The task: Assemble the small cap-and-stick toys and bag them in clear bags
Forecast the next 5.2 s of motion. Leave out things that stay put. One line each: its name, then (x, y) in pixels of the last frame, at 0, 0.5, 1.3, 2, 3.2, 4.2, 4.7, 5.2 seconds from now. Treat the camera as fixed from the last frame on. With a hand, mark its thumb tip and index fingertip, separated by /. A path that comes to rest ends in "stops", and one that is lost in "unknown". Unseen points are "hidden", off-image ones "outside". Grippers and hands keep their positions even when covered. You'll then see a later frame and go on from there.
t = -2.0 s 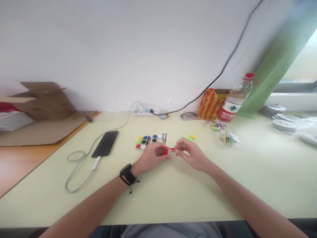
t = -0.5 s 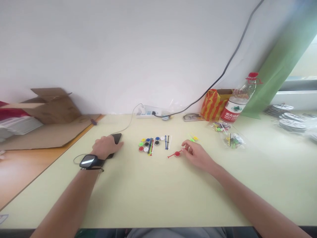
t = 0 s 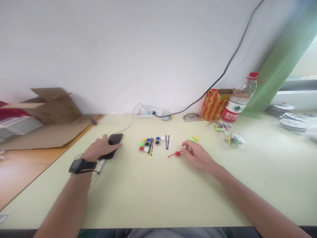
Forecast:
black smartphone with charging cable: (111, 145) (107, 140) (111, 141) (110, 142) (115, 151) (112, 156) (113, 157) (113, 153)
left hand: (120, 145)/(108, 139) (116, 142)/(112, 139) (113, 138)/(115, 137) (113, 136)/(115, 135) (114, 140)/(121, 138) (123, 152)/(120, 147) (120, 147)/(121, 146) (122, 142)/(119, 143)
right hand: (183, 149)/(182, 149) (182, 150)/(182, 151) (182, 151)/(180, 151) (182, 152)/(180, 152) (181, 153)/(180, 156) stops

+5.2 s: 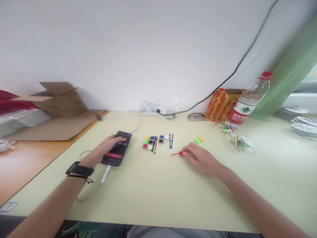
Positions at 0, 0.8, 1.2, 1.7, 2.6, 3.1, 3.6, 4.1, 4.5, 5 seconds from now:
red cap-and-stick toy: (181, 153) (181, 153) (182, 153) (181, 154) (177, 151) (181, 156) (181, 153) (191, 144) (197, 142) (198, 143)
black cap: (161, 141) (161, 141) (161, 141) (161, 141) (161, 141) (161, 141) (161, 141) (161, 141) (163, 143) (165, 147)
left hand: (126, 138)/(123, 139) (136, 140)/(127, 138) (127, 135)/(118, 133) (176, 144)/(177, 145) (176, 150)/(176, 147) (179, 155)/(179, 151) (182, 159)/(179, 158) (179, 161)/(180, 162) (172, 152)/(174, 150) (170, 149)/(170, 148)
right hand: (185, 154)/(183, 155) (185, 154)/(183, 155) (185, 155)/(182, 155) (186, 154)/(182, 156) (186, 150)/(182, 150) (181, 153)/(183, 158) (182, 156)/(190, 162) (193, 147)/(194, 148) (197, 143)/(198, 144) (185, 156)/(184, 155)

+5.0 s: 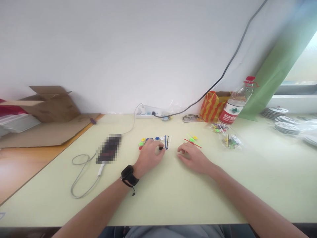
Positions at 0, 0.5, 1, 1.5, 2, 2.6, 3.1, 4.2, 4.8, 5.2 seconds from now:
black cap: (160, 148) (174, 157) stops
black stick: (168, 141) (168, 141) (168, 140) (169, 142) (169, 146) (173, 154) (177, 157) hidden hidden hidden
left hand: (165, 150)/(166, 149) (170, 155)/(173, 145) (174, 157)/(173, 146) (173, 155)/(174, 148) (169, 149)/(172, 147) (173, 156)/(176, 156) (174, 166)/(177, 162) (168, 151)/(171, 149) (170, 152)/(172, 151) (171, 154)/(173, 153)
right hand: (181, 156)/(180, 155) (179, 156)/(179, 159) (178, 157)/(179, 160) (178, 158)/(179, 161) (180, 156)/(181, 158) (180, 154)/(179, 151) (181, 158)/(180, 156) (178, 156)/(185, 170) (181, 154)/(185, 160) (182, 153)/(185, 159)

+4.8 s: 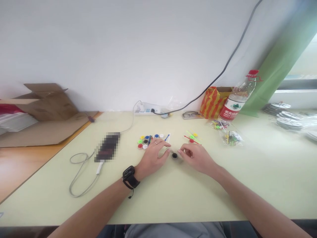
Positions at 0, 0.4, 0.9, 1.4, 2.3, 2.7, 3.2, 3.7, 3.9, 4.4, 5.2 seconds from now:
black cap: (174, 155) (174, 155) (174, 155) (174, 155) (174, 155) (179, 143) (184, 141) stops
black stick: hidden hidden hidden (175, 155) (170, 155) (177, 141) (184, 140) stops
blue stick: (167, 138) (167, 138) (167, 138) (167, 138) (167, 138) (165, 142) (165, 143) (165, 148) (165, 151) (165, 143) (160, 144)
left hand: (169, 150)/(172, 148) (170, 152)/(172, 150) (170, 153)/(172, 150) (171, 153)/(173, 150) (166, 147)/(169, 144) (165, 149)/(168, 146) (164, 148)/(170, 147) (162, 147)/(169, 148) (164, 149)/(167, 151) (163, 144)/(165, 146) (161, 143)/(165, 140)
right hand: (180, 151)/(185, 157) (181, 151)/(185, 156) (180, 153)/(183, 157) (179, 156)/(181, 159) (180, 158)/(179, 162) (183, 153)/(181, 146) (182, 153)/(182, 149) (181, 154)/(181, 151) (181, 155)/(181, 152) (181, 155)/(181, 153) (181, 158)/(180, 154)

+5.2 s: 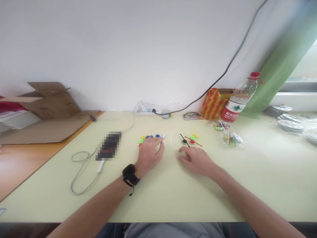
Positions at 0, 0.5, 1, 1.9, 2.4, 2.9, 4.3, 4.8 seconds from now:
blue stick: (161, 143) (161, 150) (164, 151) (165, 141) (162, 139) (157, 137) (154, 137) hidden
left hand: (162, 143)/(166, 140) (163, 148)/(165, 148) (168, 150)/(168, 152) (169, 148)/(169, 140) (165, 147)/(166, 144) (164, 146)/(164, 147) (164, 147)/(165, 149) (165, 148)/(166, 150)

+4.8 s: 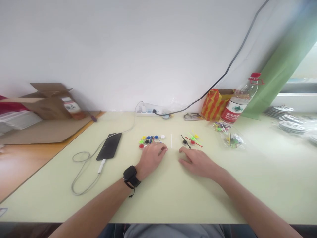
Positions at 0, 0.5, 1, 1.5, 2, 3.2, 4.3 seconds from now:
blue cap: (156, 137) (156, 137) (157, 139) (166, 147) (174, 150) (176, 154) (176, 154)
left hand: (165, 149)/(166, 151) (165, 149)/(165, 151) (166, 147)/(167, 149) (178, 161)/(176, 164) (177, 164)/(172, 168) (169, 152)/(175, 152) (169, 153)/(177, 146)
right hand: (183, 161)/(180, 155) (183, 161)/(181, 156) (183, 161)/(180, 156) (182, 161)/(178, 151) (182, 160)/(177, 154) (184, 154)/(179, 155) (180, 155)/(180, 143)

